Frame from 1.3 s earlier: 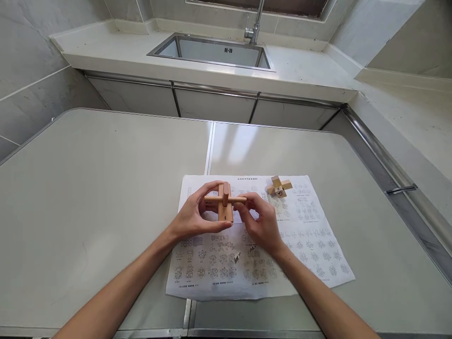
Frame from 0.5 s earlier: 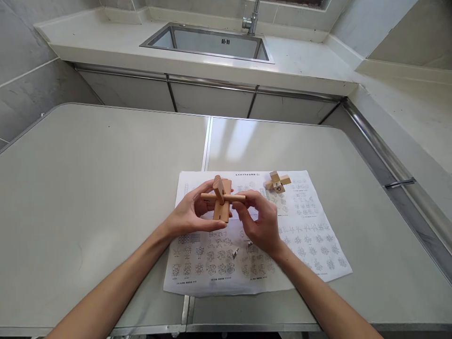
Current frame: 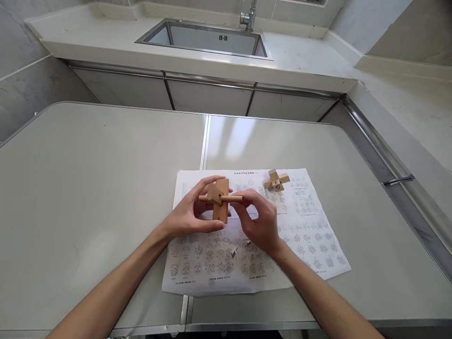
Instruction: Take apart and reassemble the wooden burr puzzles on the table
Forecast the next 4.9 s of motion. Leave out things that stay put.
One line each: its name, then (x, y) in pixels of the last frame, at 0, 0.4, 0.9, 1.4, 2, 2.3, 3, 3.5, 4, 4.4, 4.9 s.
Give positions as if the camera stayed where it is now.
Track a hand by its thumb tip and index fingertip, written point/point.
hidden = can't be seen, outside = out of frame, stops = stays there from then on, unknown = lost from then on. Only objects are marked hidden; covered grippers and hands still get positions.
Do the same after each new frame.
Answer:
flat wooden piece with slot and side notch: (220, 200) (221, 201) (221, 202) (222, 202) (221, 200) (225, 200) (224, 200) (223, 198) (192, 171) (194, 178) (193, 180)
flat wooden piece with closed slot: (215, 195) (213, 200) (216, 202) (217, 203) (223, 197) (228, 203) (225, 191) (222, 194) (225, 196) (228, 193) (228, 194)
left hand: (224, 229)/(226, 180) (197, 197)/(229, 181) (212, 200)/(230, 185) (215, 206)/(236, 192) (223, 225)/(228, 192) (231, 223)/(225, 177) (232, 220)/(225, 179) (228, 222)/(223, 177) (204, 183)/(187, 161) (203, 193)/(191, 164) (202, 192)/(193, 162)
right hand: (234, 202)/(228, 200) (235, 204)/(228, 203) (235, 205)/(227, 203) (237, 206)/(227, 205) (239, 197)/(236, 195) (238, 194)/(235, 190) (234, 198)/(234, 193) (231, 204)/(229, 197) (233, 198)/(232, 194) (237, 194)/(235, 190) (237, 194)/(235, 191)

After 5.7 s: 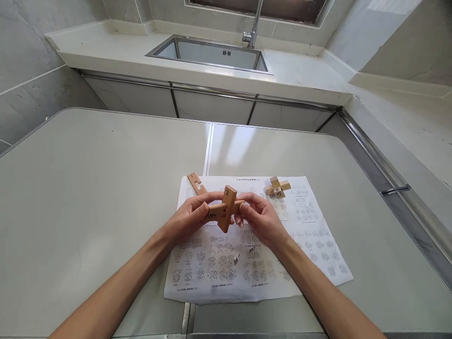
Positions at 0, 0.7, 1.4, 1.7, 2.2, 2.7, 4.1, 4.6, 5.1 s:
flat wooden piece with closed slot: (227, 208) (220, 213) (199, 200) (183, 182) (179, 193) (186, 192) stops
flat wooden piece with C-shaped notch: (224, 210) (222, 212) (227, 202) (228, 193) (220, 182) (207, 182) stops
pale notched wooden key bar: (278, 189) (278, 189) (278, 189) (278, 189) (278, 189) (278, 189) (278, 188) (277, 197) (251, 260)
pale notched square wooden bar: (280, 186) (280, 186) (280, 186) (280, 186) (280, 186) (280, 186) (279, 186) (274, 198) (249, 258)
pale notched square wooden bar: (276, 185) (276, 185) (276, 185) (276, 185) (276, 185) (276, 185) (276, 183) (274, 192) (254, 255)
left hand: (212, 207)/(237, 201) (210, 196)/(229, 200) (200, 190)/(208, 190) (189, 174)/(191, 175) (184, 182)/(176, 177) (186, 180)/(178, 173) (215, 213)/(211, 209) (240, 215)/(231, 206) (251, 283)/(255, 241)
right hand: (240, 206)/(234, 204) (237, 209)/(233, 206) (241, 201)/(238, 199) (243, 194)/(243, 194) (228, 180)/(229, 184) (213, 184)/(212, 180) (272, 192)/(281, 193) (274, 203)/(281, 215) (272, 264)/(259, 289)

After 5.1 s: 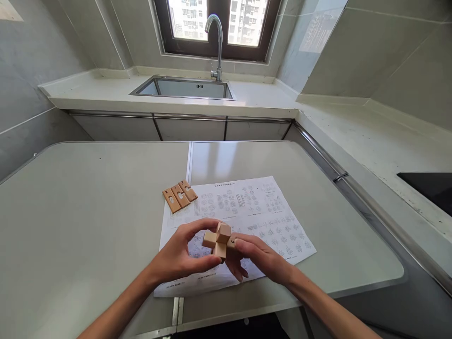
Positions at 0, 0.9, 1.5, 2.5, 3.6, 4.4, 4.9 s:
pale notched wooden key bar: (221, 242) (216, 241) (218, 234) (224, 230) hidden (220, 231) (220, 231)
pale notched square wooden bar: (219, 241) (219, 237) (221, 231) (207, 224) (215, 237) (239, 223) (234, 224)
pale notched square wooden bar: (222, 238) (212, 240) (216, 230) (196, 224) (213, 227) (218, 229) (223, 242)
left hand: (221, 259)/(226, 230) (223, 260)/(219, 232) (217, 243)/(222, 221) (199, 214)/(202, 223) (216, 248)/(219, 235) (213, 236)/(214, 223) (218, 246)/(216, 238)
right hand: (234, 240)/(229, 264) (219, 250)/(218, 258) (218, 241)/(209, 238) (223, 231)/(223, 227) (220, 245)/(220, 236) (240, 228)/(243, 223) (238, 231)/(238, 225)

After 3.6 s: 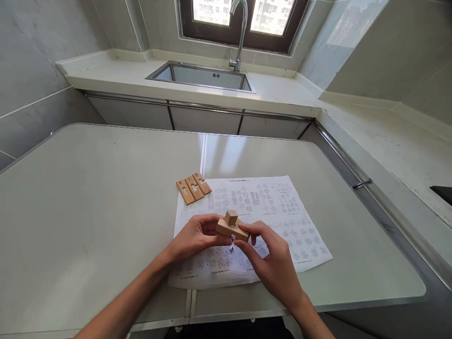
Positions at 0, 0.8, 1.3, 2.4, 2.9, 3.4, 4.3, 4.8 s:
pale notched wooden key bar: hidden (240, 225) (240, 225) (240, 227) (239, 227) (194, 215) (191, 212) (191, 212)
pale notched square wooden bar: (232, 231) (253, 219) (248, 220) (246, 220) (238, 220) (192, 208) stops
pale notched square wooden bar: (230, 220) (233, 223) (236, 237) (236, 233) (235, 233) (195, 221) stops
left hand: (234, 242)/(235, 229) (227, 230)/(229, 217) (232, 240)/(230, 231) (237, 241)/(245, 215) (240, 241)/(244, 219) (203, 226)/(194, 207) (179, 179)/(161, 187) (177, 185)/(157, 191)
right hand: (239, 240)/(238, 230) (256, 224)/(257, 219) (254, 227)/(253, 221) (258, 226)/(250, 220) (259, 227)/(252, 215) (257, 230)/(252, 218) (257, 227)/(251, 220) (256, 229)/(250, 223)

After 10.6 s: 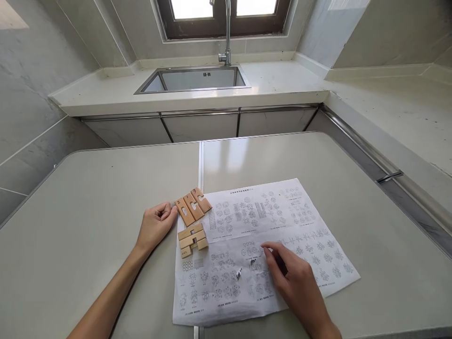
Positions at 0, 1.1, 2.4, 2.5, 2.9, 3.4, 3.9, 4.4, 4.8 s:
left hand: (177, 209)/(160, 220) (178, 209)/(160, 221) (207, 204)/(210, 194) (207, 204)/(210, 195) (213, 215)/(212, 196) (211, 212)/(212, 192) (208, 213)/(211, 195) (209, 214)/(211, 199) (209, 212)/(203, 186)
right hand: (268, 253)/(262, 252) (264, 255)/(259, 254) (361, 266)/(352, 265) (361, 266)/(353, 265) (356, 265)/(350, 264) (353, 264)/(348, 263) (351, 266)/(347, 264) stops

